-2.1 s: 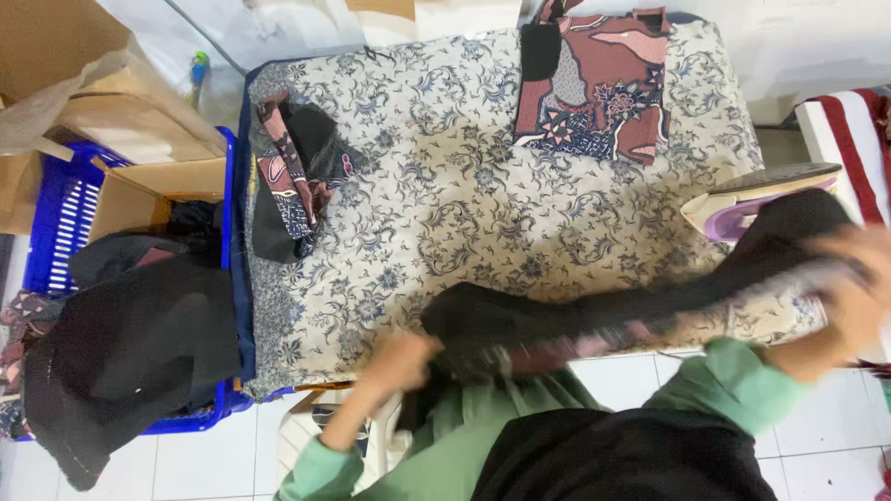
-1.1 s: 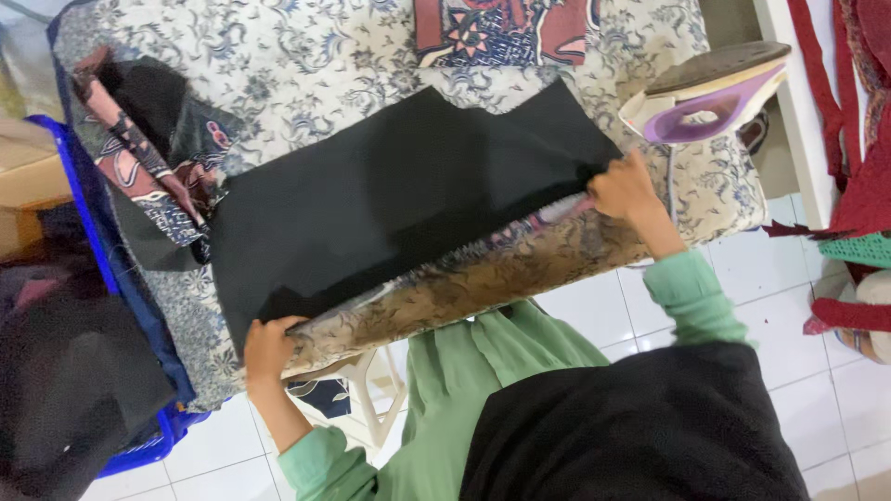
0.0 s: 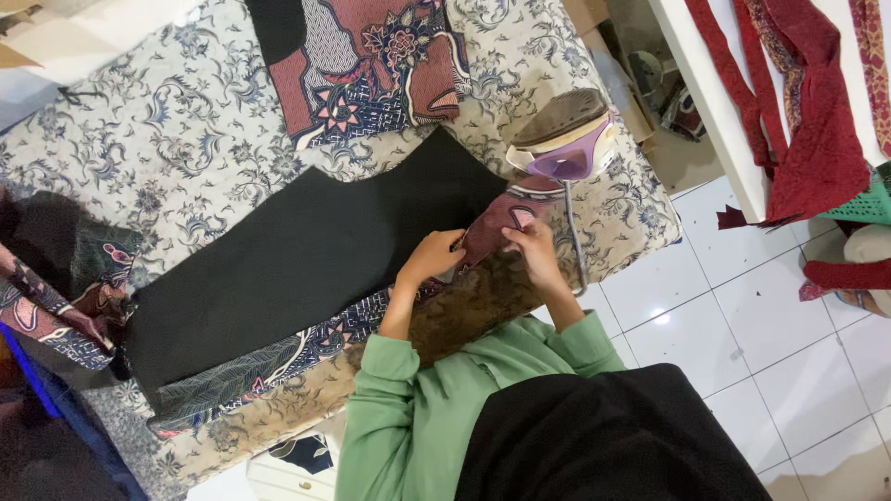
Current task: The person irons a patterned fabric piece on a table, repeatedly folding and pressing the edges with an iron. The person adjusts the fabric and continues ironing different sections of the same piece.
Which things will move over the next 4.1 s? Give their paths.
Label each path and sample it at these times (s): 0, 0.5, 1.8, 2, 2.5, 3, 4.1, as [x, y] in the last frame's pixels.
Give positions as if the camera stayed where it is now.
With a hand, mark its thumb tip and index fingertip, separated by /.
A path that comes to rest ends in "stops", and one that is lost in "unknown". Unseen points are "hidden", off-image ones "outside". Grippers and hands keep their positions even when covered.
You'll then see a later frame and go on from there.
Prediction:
black and patterned garment panel: [334, 264] [334, 259] [331, 261] [332, 262] [329, 261] [322, 265] [309, 275]
purple and white iron: [564, 142] [563, 138] [571, 235] [564, 243] [520, 261] [487, 282] [381, 363]
left hand: [466, 248]/[468, 234] [479, 239]/[469, 219] [449, 261]/[440, 236] [448, 260]/[441, 238] [389, 297]/[379, 282] [345, 339]/[338, 320] [264, 377]/[255, 361]
right hand: [509, 225]/[509, 213] [582, 179]/[607, 157] [543, 265]/[526, 230] [531, 265]/[516, 233] [488, 280]/[480, 249] [451, 296]/[447, 266] [350, 376]/[350, 340]

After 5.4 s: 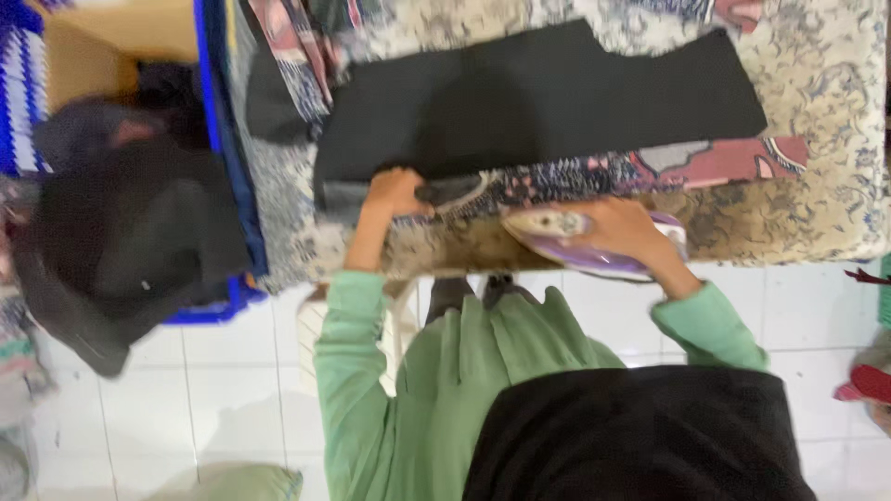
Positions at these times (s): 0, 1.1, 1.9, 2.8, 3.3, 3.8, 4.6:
black and patterned garment panel: [536, 125] [534, 126] [536, 118] [567, 136] [576, 120] [572, 122] [552, 119]
purple and white iron: [596, 237] [480, 244] [374, 240] outside outside [879, 178] [804, 178]
left hand: [425, 212]/[419, 188] [340, 225]/[339, 210] [264, 211]/[263, 205] [706, 194]/[693, 173] [709, 191]/[701, 175] [681, 192]/[675, 167] [627, 194]/[618, 170]
right hand: [562, 249]/[560, 213] [436, 243]/[443, 216] [328, 239]/[344, 219] [888, 277]/outside [858, 229]/[868, 195] [831, 200]/[815, 163] [760, 207]/[746, 170]

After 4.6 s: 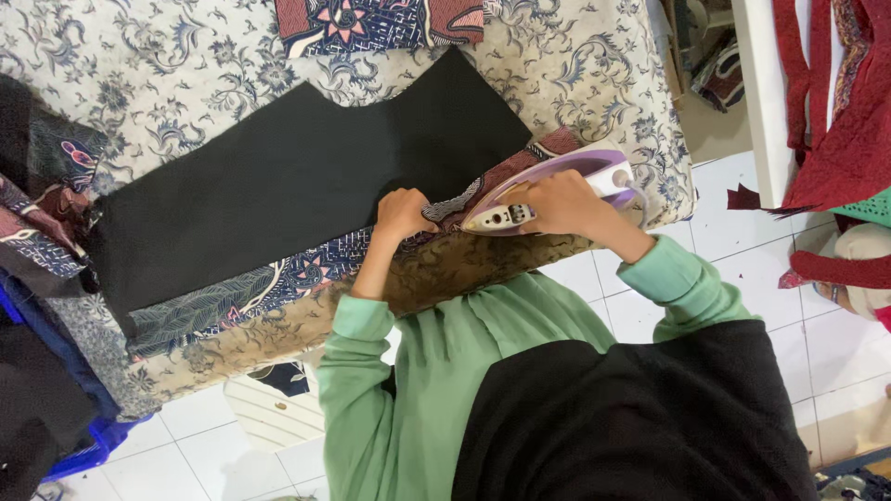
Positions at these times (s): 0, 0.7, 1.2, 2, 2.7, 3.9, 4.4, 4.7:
black and patterned garment panel: [320, 195] [317, 201] [310, 200] [309, 201] [307, 201] [281, 217] [282, 216] [268, 223]
purple and white iron: [551, 195] [480, 233] [406, 256] [313, 302] [271, 327] [152, 393] [99, 428] [76, 436]
left hand: [435, 231]/[421, 209] [395, 252]/[385, 237] [366, 273]/[354, 251] [335, 284]/[321, 265] [305, 297]/[294, 276] [225, 341]/[217, 326] [225, 338]/[218, 320] [187, 358]/[182, 338]
right hand: [522, 232]/[501, 199] [478, 255]/[460, 222] [443, 271]/[428, 236] [382, 294]/[367, 259] [354, 305]/[341, 272] [277, 350]/[263, 316] [253, 371]/[238, 336] [238, 373]/[222, 337]

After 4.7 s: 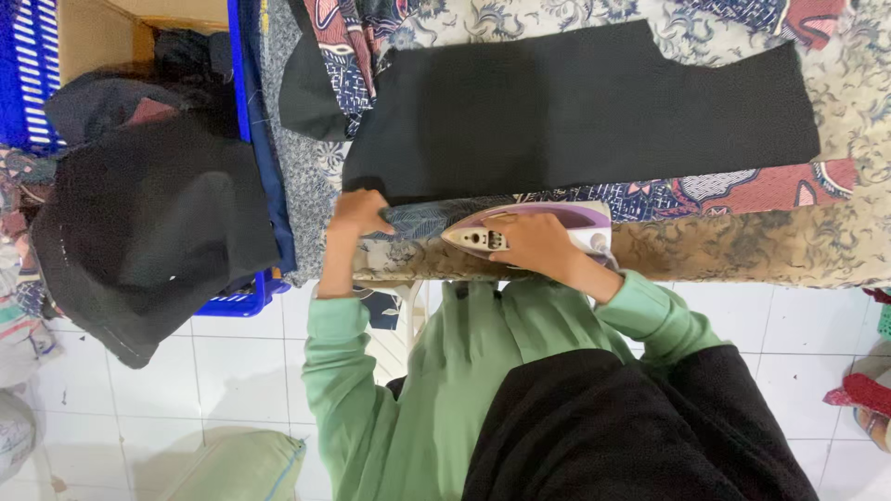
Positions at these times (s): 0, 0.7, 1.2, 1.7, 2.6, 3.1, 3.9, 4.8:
black and patterned garment panel: [582, 128] [575, 129] [580, 125] [597, 140] [809, 147] [783, 148] outside outside
black and patterned garment panel: [338, 63] [338, 63] [338, 63] [338, 63] [338, 63] [338, 63] [338, 63] [366, 7]
purple and white iron: [532, 235] [471, 234] [434, 226] [635, 222] outside outside stops
left hand: [393, 236]/[389, 215] [371, 241]/[365, 216] [323, 224]/[328, 214] [377, 208]/[359, 209] [735, 206]/[744, 165] [633, 217]/[620, 192] outside [421, 64]/[381, 38]
right hand: [491, 262]/[486, 221] [433, 262]/[429, 233] [386, 255]/[391, 233] [598, 235]/[591, 196] outside [729, 202]/[721, 193] outside [668, 151]/[673, 121]

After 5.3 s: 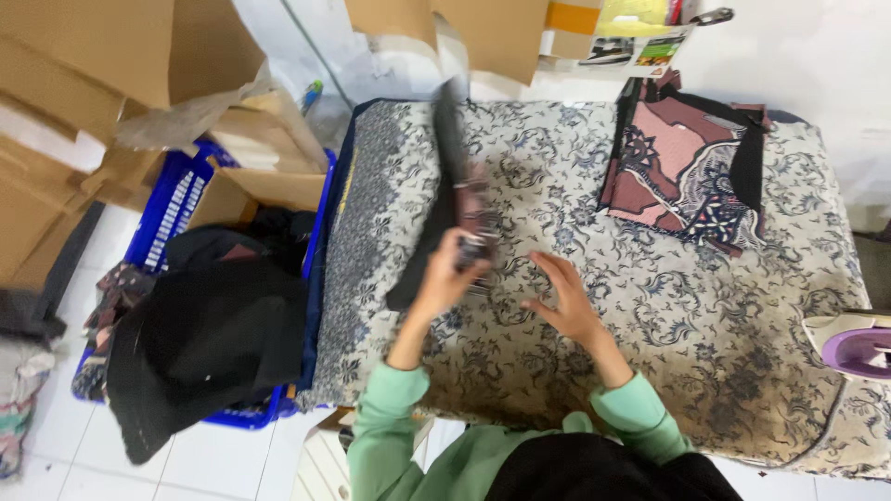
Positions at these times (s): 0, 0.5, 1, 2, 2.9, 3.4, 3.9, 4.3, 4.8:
black and patterned garment panel: [452, 223] [521, 268] [599, 366] [568, 293] [595, 308] [595, 308] [561, 323] [591, 307] [575, 320]
purple and white iron: [855, 345] [855, 345] [855, 345] [855, 345] outside [883, 418] [810, 409] [707, 397] [603, 386]
left hand: [480, 262]/[470, 234] [534, 218]/[522, 171] [533, 393]/[583, 344] [416, 334]/[435, 326] [705, 388]/[721, 356] [609, 341]/[608, 319] [413, 343]/[375, 348] [449, 321]/[445, 301] [445, 346]/[441, 329]
right hand: [530, 304]/[536, 263] [517, 385]/[528, 366] [688, 378]/[679, 369] [738, 378]/[725, 363] [882, 389]/outside [844, 417]/[841, 389] [769, 401]/[771, 380] [668, 378]/[672, 360] [568, 367]/[579, 349]

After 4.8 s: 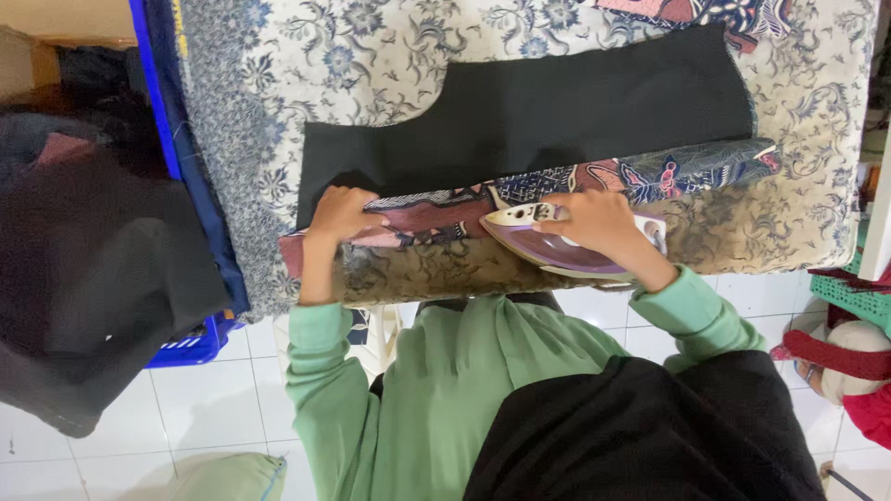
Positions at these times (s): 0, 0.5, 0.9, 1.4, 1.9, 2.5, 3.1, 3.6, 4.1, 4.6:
purple and white iron: [576, 241] [502, 254] [438, 263] [687, 208] [584, 221] [853, 182] [822, 180] outside outside outside
left hand: [387, 224]/[377, 201] [372, 229]/[371, 195] [289, 207]/[281, 184] [403, 181]/[403, 153] [404, 171]/[401, 141] [524, 145]/[526, 111] [603, 131]/[609, 102] [717, 139]/[725, 105] [725, 170]/[710, 149] [732, 199]/[720, 185]
right hand: [536, 230]/[546, 199] [462, 241]/[477, 221] [392, 265]/[407, 241] [614, 203]/[626, 174] [511, 228]/[524, 205] [753, 179]/[764, 155] [714, 178]/[717, 166] [852, 158]/[873, 140] outside outside

